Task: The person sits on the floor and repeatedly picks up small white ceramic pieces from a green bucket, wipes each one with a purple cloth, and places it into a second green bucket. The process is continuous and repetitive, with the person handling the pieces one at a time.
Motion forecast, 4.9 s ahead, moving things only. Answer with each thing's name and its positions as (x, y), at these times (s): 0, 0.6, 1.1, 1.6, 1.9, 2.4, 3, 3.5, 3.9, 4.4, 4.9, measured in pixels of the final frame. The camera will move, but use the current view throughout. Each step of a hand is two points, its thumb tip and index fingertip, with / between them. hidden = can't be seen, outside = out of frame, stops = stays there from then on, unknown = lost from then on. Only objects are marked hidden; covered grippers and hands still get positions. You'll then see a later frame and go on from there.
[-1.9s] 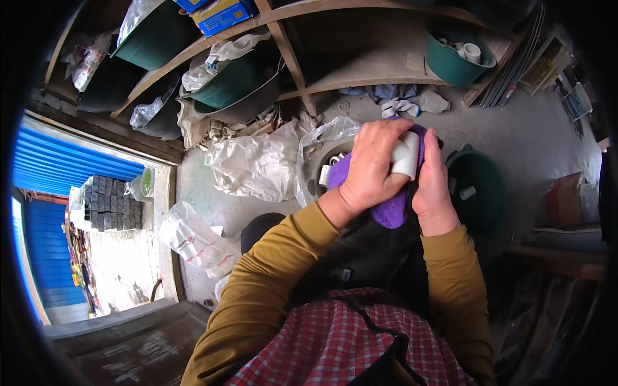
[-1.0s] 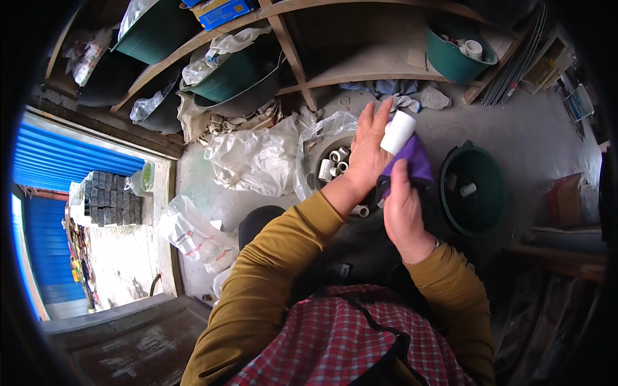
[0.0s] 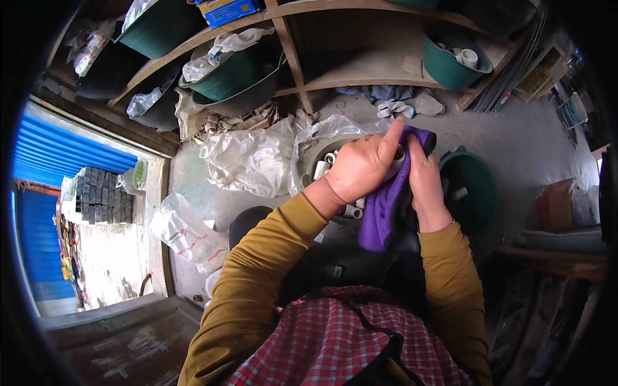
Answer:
purple cloth: (388, 198) (405, 147) (396, 169) (409, 144) (400, 189) (486, 187) (450, 160) (465, 160) (462, 153) (447, 137) (401, 174)
white pipe tee fitting: (396, 156) (383, 148) (389, 137) (387, 150) (398, 163) (409, 166) hidden hidden hidden hidden hidden
white pipe tee fitting: hidden hidden hidden hidden hidden hidden hidden hidden (382, 180) (418, 155) (398, 168)
left hand: (383, 156)/(398, 119) (384, 154)/(376, 112) (395, 163)/(388, 127) (398, 170)/(386, 148) (383, 177)/(392, 150) (414, 180)/(406, 172) (468, 125)/(460, 127) (378, 175)/(377, 170) (385, 176)/(380, 173) (426, 143)/(422, 135) (387, 174)/(396, 151)
right hand: (411, 136)/(397, 137) (400, 146)/(393, 130) (416, 138)/(407, 138) (404, 144)/(398, 136) (407, 145)/(399, 149) (532, 185)/(502, 163) (467, 172)/(460, 147) (499, 146)/(487, 139) (488, 145)/(477, 136) (435, 143)/(433, 130) (400, 134)/(391, 136)

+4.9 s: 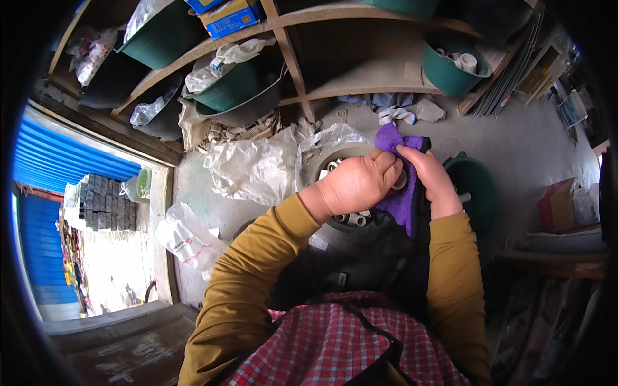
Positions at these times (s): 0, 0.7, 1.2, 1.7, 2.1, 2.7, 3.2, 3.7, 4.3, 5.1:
purple cloth: (402, 183) (401, 162) (411, 144) (424, 139) (426, 141) (417, 148) (412, 170) (427, 152) (393, 214) (430, 195)
white pipe tee fitting: (399, 178) (392, 166) (394, 161) (393, 144) (399, 156) (390, 150) (404, 148) (409, 150) (413, 166) (391, 153)
left hand: (388, 183)/(397, 161) (392, 179)/(390, 150) (397, 167)/(390, 146) (399, 158)/(386, 150) (395, 148)/(393, 139) (391, 162)/(391, 133) (406, 168)/(396, 136) (404, 157)/(401, 134) (409, 180)/(407, 138) (395, 161)/(388, 142)
right hand: (401, 144)/(392, 146) (404, 144)/(394, 140) (425, 141)/(410, 134) (420, 142)/(407, 137) (423, 145)/(418, 132) (402, 157)/(408, 136) (429, 140)/(409, 136) (429, 139)/(420, 135) (414, 157)/(391, 155) (451, 172)/(439, 168)

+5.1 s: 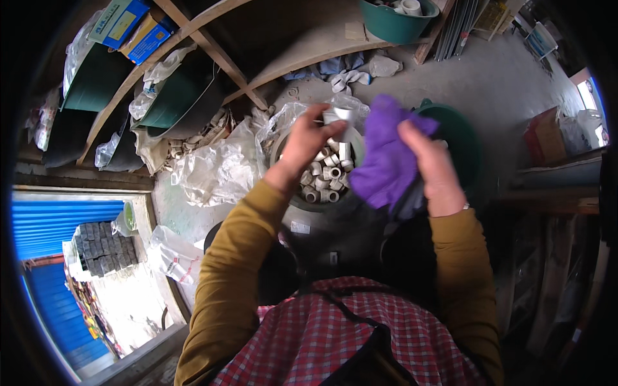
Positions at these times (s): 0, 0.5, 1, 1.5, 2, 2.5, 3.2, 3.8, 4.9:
purple cloth: (388, 154) (441, 127) (409, 115) (408, 102) (358, 115) (350, 149) (343, 168) (357, 107) (363, 99)
white pipe tee fitting: hidden hidden (320, 139) (332, 114) (335, 134) (320, 132) (337, 122) hidden (331, 101)
left hand: (344, 126)/(334, 108) (385, 139)/(383, 138) (326, 153)/(326, 150) (327, 105)/(328, 109) (346, 152)/(323, 98) (320, 156)/(326, 114) (317, 128)/(308, 78) (331, 136)/(335, 94) (351, 142)/(352, 107)
right hand: (405, 122)/(392, 122) (474, 100)/(462, 95) (433, 91)/(423, 87) (428, 103)/(415, 92) (349, 126)/(341, 104) (351, 94)/(339, 99) (352, 104)/(325, 112) (349, 108)/(340, 97) (363, 104)/(353, 97)

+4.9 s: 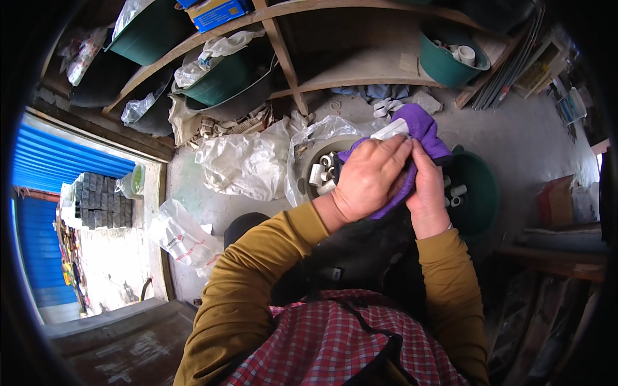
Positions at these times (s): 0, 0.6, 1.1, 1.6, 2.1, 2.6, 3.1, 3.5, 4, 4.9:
purple cloth: (415, 135) (423, 171) (412, 151) (421, 150) (408, 161) (425, 170) (422, 164) (394, 206) (411, 155) (432, 168)
white pipe tee fitting: (391, 131) (424, 139) (403, 162) (407, 162) (390, 164) (419, 148) (397, 146) (393, 186) (389, 161) (402, 165)
left hand: (398, 172)/(409, 142) (385, 140)/(385, 139) (395, 158)/(398, 150) (400, 147)/(402, 125) (391, 135)/(395, 136) (390, 161)/(388, 146) (398, 175)/(384, 125) (380, 195)/(394, 157) (396, 164)/(391, 159) (404, 185)/(392, 146)
right hand: (415, 140)/(407, 131) (448, 143)/(432, 128) (413, 150)/(408, 130) (416, 149)/(411, 134) (391, 164)/(395, 139) (447, 139)/(431, 134) (447, 152)/(422, 130) (408, 144)/(396, 149) (407, 162)/(398, 144) (435, 161)/(421, 151)

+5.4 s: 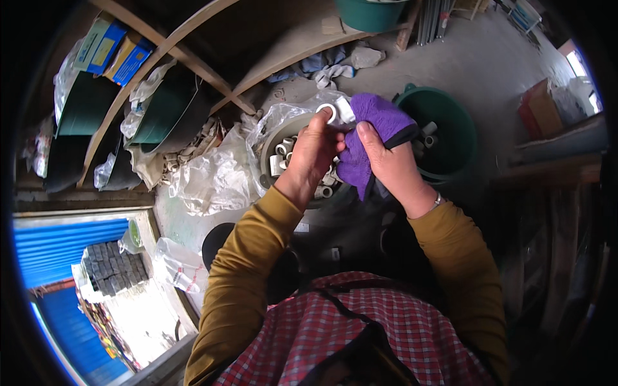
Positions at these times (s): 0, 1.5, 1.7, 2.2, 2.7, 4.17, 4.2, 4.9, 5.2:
purple cloth: (372, 135) (375, 98) (361, 103) (333, 127) (321, 138) (346, 174) (342, 177) (349, 124) (346, 118)
white pipe tee fitting: (335, 113) hidden hidden hidden (436, 133) hidden hidden hidden hidden
white pipe tee fitting: hidden (348, 102) (355, 119) (306, 99) (297, 118) (323, 130) (320, 128) (330, 136) (320, 129)
left hand: (329, 111)/(340, 121) (354, 120)/(345, 87) (360, 133)/(350, 91) (310, 122)/(288, 80) (304, 135)/(286, 97) (332, 154)/(306, 107) (327, 151)/(299, 105) (339, 161)/(313, 93) (336, 159)/(312, 101)
right hand: (363, 126)/(361, 115) (384, 96)/(375, 101) (359, 83)/(346, 83) (341, 89)/(310, 91) (311, 98)/(300, 99) (336, 101)/(311, 108) (334, 103)/(309, 110) (337, 94)/(326, 96) (342, 101)/(331, 98)

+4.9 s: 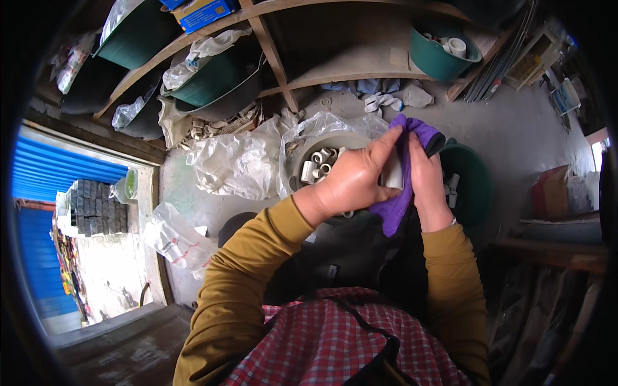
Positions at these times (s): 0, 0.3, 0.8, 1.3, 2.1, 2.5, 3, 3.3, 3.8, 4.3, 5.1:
purple cloth: (409, 164) (407, 157) (406, 144) (411, 169) (417, 147) (410, 163) (399, 161) (393, 168) (401, 151) (478, 169) (455, 166)
white pipe tee fitting: (393, 170) (385, 160) (388, 153) (391, 147) (389, 141) (398, 168) (379, 136) (384, 133) (371, 144) (431, 182) hidden
left hand: (390, 194)/(395, 126) (390, 192)/(387, 131) (377, 167)/(384, 120) (389, 172)/(386, 103) (383, 164)/(384, 120) (376, 175)/(402, 146) (382, 155)/(369, 118) (383, 147)/(380, 120) (368, 140)/(367, 140) (423, 174)/(421, 178) (332, 147)/(331, 146)
right hand: (410, 134)/(397, 131) (410, 142)/(399, 134) (396, 150)/(392, 128) (427, 132)/(411, 124) (411, 144)/(404, 122) (408, 137)/(399, 134) (405, 143)/(393, 134) (406, 144)/(400, 131) (383, 164)/(392, 140) (505, 146)/(505, 140) (480, 146)/(479, 137)

